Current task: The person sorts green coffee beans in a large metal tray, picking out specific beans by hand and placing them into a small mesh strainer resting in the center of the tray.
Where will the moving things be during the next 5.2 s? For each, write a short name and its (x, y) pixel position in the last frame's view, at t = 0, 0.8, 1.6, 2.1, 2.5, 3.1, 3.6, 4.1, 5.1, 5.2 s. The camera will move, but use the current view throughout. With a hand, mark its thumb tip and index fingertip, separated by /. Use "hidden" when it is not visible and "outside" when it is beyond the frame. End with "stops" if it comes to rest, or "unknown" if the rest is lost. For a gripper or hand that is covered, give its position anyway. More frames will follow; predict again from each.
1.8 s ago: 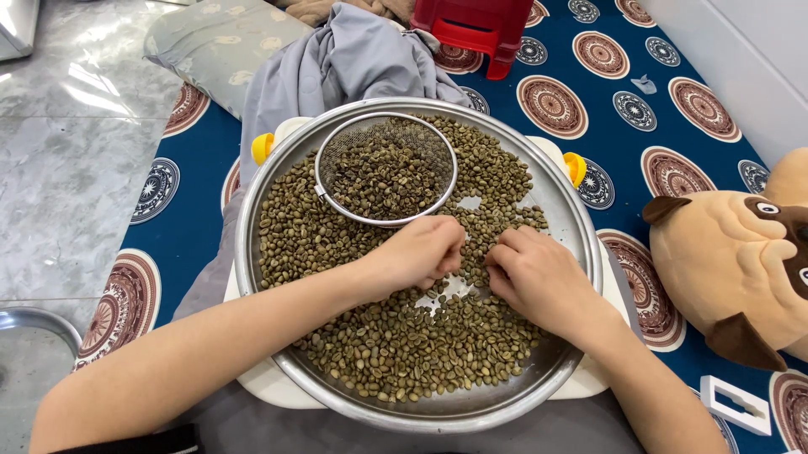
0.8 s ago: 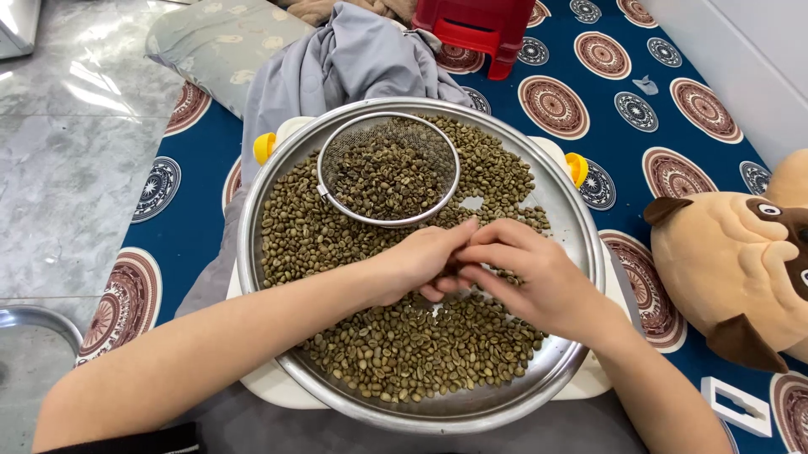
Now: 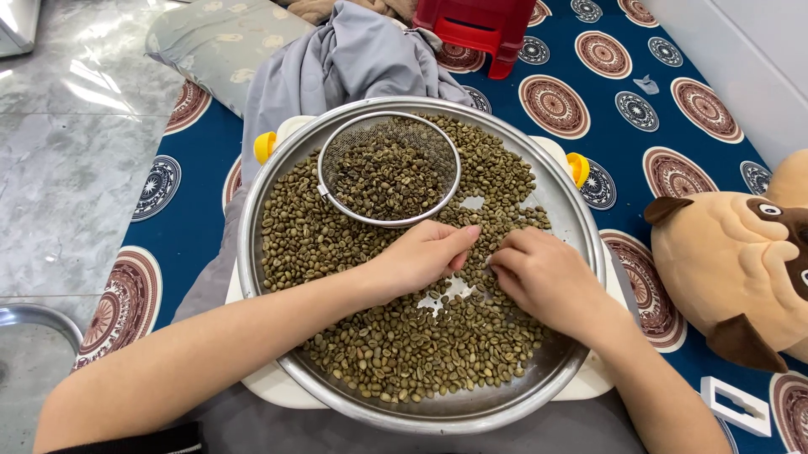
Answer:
left hand: (474, 229)/(459, 270) (473, 232)/(458, 270) (471, 228)/(465, 271) (475, 223)/(453, 261) (472, 224)/(453, 261) (469, 223)/(455, 262) (465, 212)/(448, 255) stops
right hand: (499, 268)/(500, 270) (493, 256)/(497, 255) (491, 251)/(481, 246) (497, 254)/(487, 251) (495, 254)/(493, 253) (487, 243)/(493, 246) (487, 239)/(481, 237) (496, 250)/(496, 246) (481, 249)/(491, 243) (477, 248)/(491, 242)

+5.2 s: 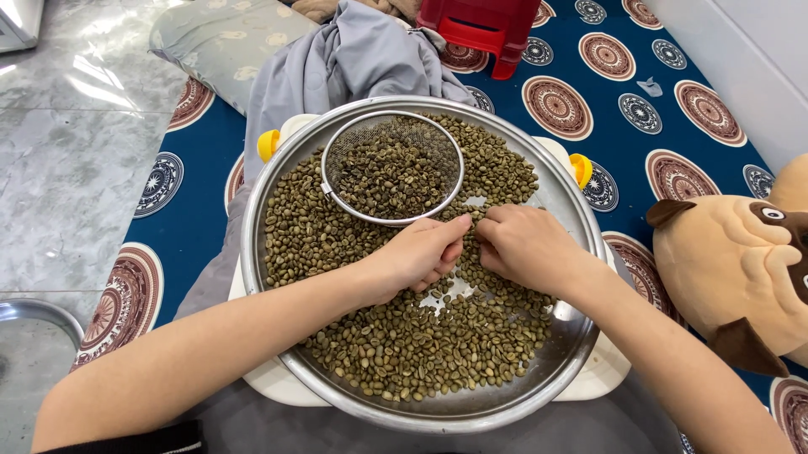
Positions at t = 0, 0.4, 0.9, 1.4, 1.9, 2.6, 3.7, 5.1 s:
small handful of green coffee beans: hidden hidden hidden (494, 238) (524, 226) (497, 248) (492, 237) (485, 244)
left hand: (472, 216)/(450, 255) (473, 219)/(465, 269) (436, 149)/(429, 188) (462, 227)/(474, 231) (474, 235)/(469, 240) (481, 248)/(474, 251) (472, 218)/(487, 217) (449, 265)/(455, 282)
right hand: (479, 248)/(493, 242) (476, 244)/(468, 236) (499, 251)/(495, 250) (496, 236)/(498, 237) (535, 218)/(525, 213) (505, 256)/(502, 247) (504, 235)/(489, 235) (496, 251)/(485, 244)

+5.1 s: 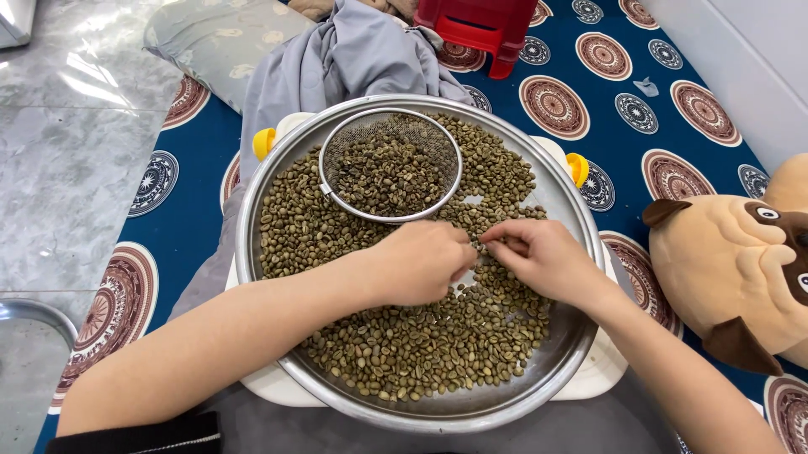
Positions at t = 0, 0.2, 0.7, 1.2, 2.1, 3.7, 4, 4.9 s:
small handful of green coffee beans: (482, 242) (480, 240) (504, 224) (473, 228) (481, 229) (477, 214) (467, 196) (427, 124)
left hand: (446, 263)/(452, 280) (445, 257)/(451, 263) (450, 254)/(461, 244) (447, 258)/(456, 253) (437, 215)/(478, 223) (440, 226)/(468, 236) (440, 226)/(473, 234) unknown
right hand: (493, 249)/(482, 243) (488, 243)/(481, 237) (504, 212)/(493, 219) (481, 231)/(475, 226) (490, 242)/(482, 235) (487, 220)/(474, 220) (468, 240)/(477, 244) (429, 93)/(411, 113)

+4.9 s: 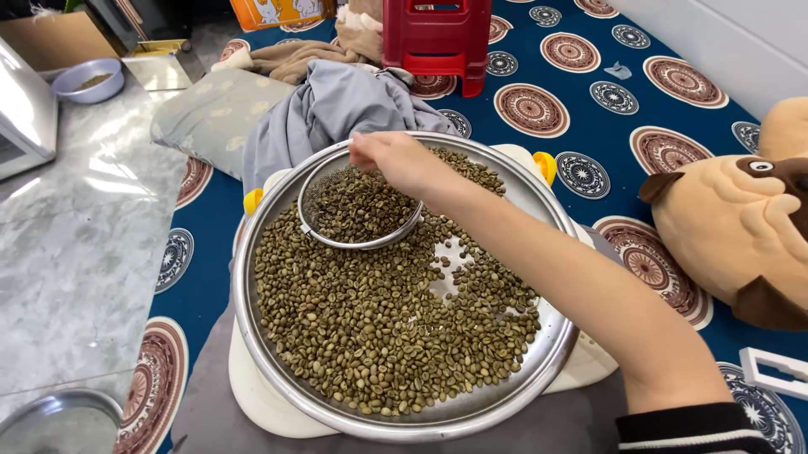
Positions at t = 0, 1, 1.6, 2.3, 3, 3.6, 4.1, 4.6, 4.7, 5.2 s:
right hand: (355, 136)/(348, 154) (446, 255)/(448, 209) (500, 241)/(488, 219) (474, 228)/(477, 227) (468, 232)/(477, 232) (471, 221)/(467, 216) (460, 227)/(463, 227) (435, 214)/(425, 211) (414, 204)/(403, 200) (426, 240)/(418, 234)

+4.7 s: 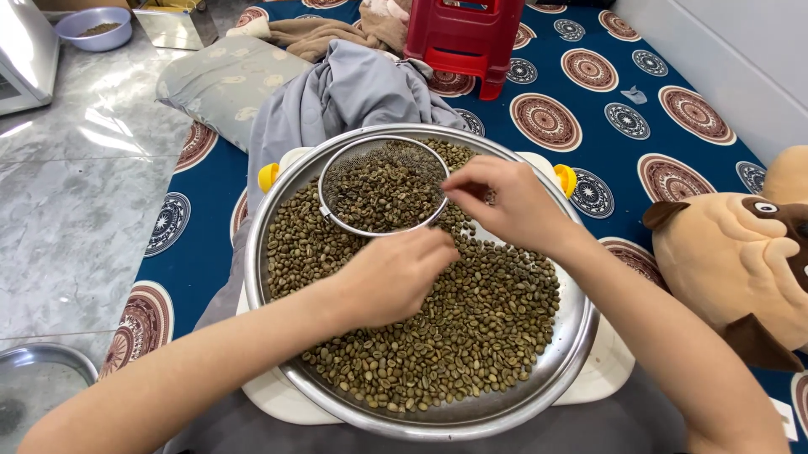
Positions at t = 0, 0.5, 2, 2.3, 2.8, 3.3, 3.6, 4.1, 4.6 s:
left hand: (431, 262)/(452, 260) (404, 295)/(427, 287) (388, 242)/(419, 238) (388, 242)/(419, 238) (385, 243)/(417, 236) stops
right hand: (453, 196)/(442, 190) (453, 234)/(445, 227) (469, 210)/(460, 216) (442, 244)/(435, 237) (438, 248)/(437, 240) (446, 238)/(436, 232) (451, 239)/(438, 232) (449, 243)/(446, 234) (452, 232)/(441, 228)

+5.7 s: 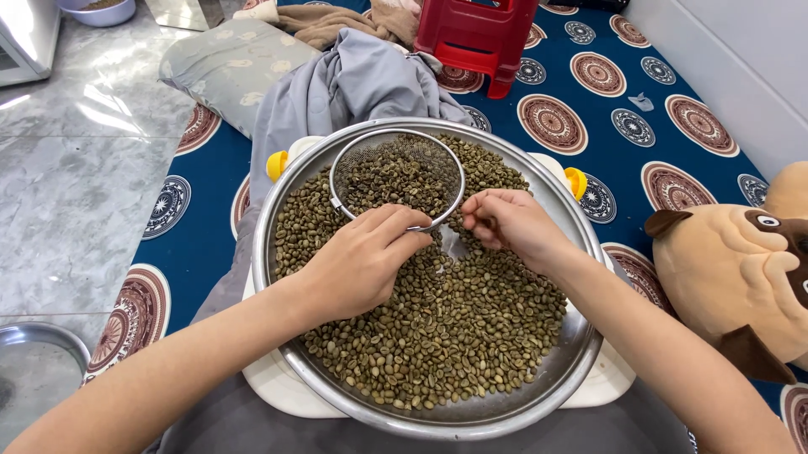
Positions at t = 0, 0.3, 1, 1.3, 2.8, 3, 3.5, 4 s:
left hand: (398, 240)/(424, 242) (396, 244)/(422, 246) (382, 282)/(411, 283) (361, 305)/(378, 294) (377, 327)/(387, 288) stops
right hand: (474, 210)/(462, 214) (454, 230)/(443, 223) (461, 225)/(452, 226) (429, 163)/(413, 168) (473, 319)/(462, 308) (473, 322)/(464, 312) (476, 317)/(473, 310) (484, 307)/(488, 299)

